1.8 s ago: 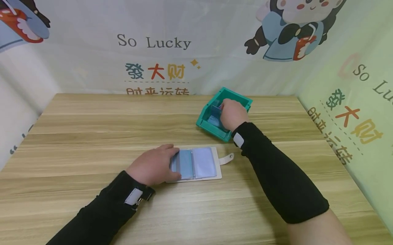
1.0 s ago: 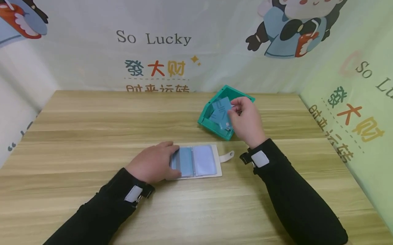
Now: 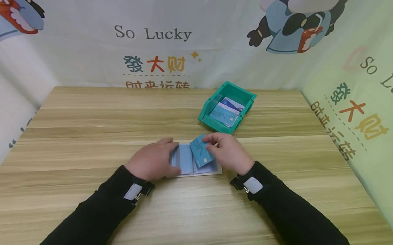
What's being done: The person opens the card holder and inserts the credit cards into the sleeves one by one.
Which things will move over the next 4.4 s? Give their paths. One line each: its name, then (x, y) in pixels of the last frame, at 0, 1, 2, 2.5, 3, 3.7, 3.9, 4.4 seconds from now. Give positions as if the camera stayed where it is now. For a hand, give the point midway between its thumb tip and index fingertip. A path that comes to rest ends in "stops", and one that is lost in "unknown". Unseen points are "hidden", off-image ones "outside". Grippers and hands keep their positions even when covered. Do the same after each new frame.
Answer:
teal credit card: (201, 151) (199, 155) (199, 154) (198, 153) (197, 155) (190, 157) stops
right hand: (200, 142) (197, 147) (196, 149) (196, 148) (196, 150) (190, 154) (190, 156) (189, 158)

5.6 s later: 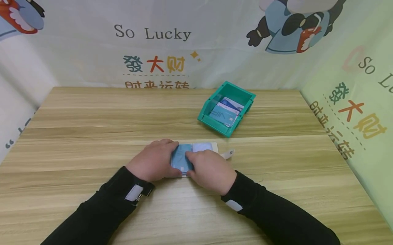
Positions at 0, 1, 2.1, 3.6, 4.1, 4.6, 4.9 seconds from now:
right hand: (182, 161) (207, 131) (220, 116) (220, 115) (220, 110) (218, 109) (220, 104)

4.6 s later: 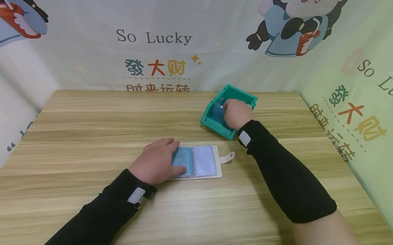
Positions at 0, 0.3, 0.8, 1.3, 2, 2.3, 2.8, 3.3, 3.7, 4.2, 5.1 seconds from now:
teal credit card: (220, 113) (222, 114) (220, 116) (198, 142) (193, 150) (188, 149) (185, 150) (185, 155) (188, 156) (190, 158) (194, 159)
right hand: (218, 111) (220, 107) (216, 109) (193, 134) (191, 137) (199, 142) (202, 158) stops

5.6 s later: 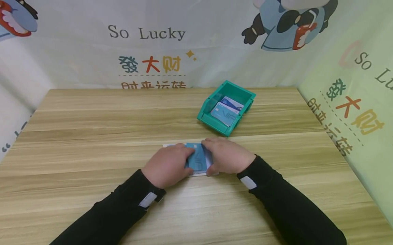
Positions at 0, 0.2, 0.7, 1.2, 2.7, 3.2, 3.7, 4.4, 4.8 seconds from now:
left hand: (189, 157) (191, 158) (192, 157) (189, 155) (180, 156) stops
right hand: (199, 155) (199, 155) (198, 153) (198, 153) (199, 154) (199, 153) (198, 145) (192, 134) (189, 139)

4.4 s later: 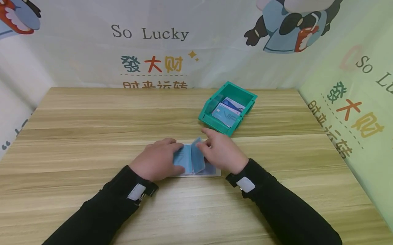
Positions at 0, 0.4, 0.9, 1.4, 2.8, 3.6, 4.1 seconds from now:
teal credit card: (198, 156) (196, 156) (191, 156) (184, 157) hidden hidden hidden
right hand: (194, 135) (191, 139) (186, 144) (184, 148) (220, 110) (221, 115) (221, 114)

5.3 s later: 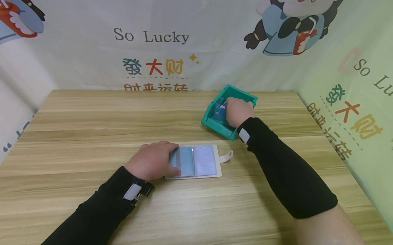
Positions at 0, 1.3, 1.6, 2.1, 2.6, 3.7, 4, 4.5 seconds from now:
teal credit card: (221, 112) (210, 149) (203, 154) (200, 157) (196, 159) (196, 160) (192, 160) (184, 160)
right hand: (221, 111) (203, 138) (197, 143) (192, 148) (186, 146) (190, 162) (188, 160) (184, 156)

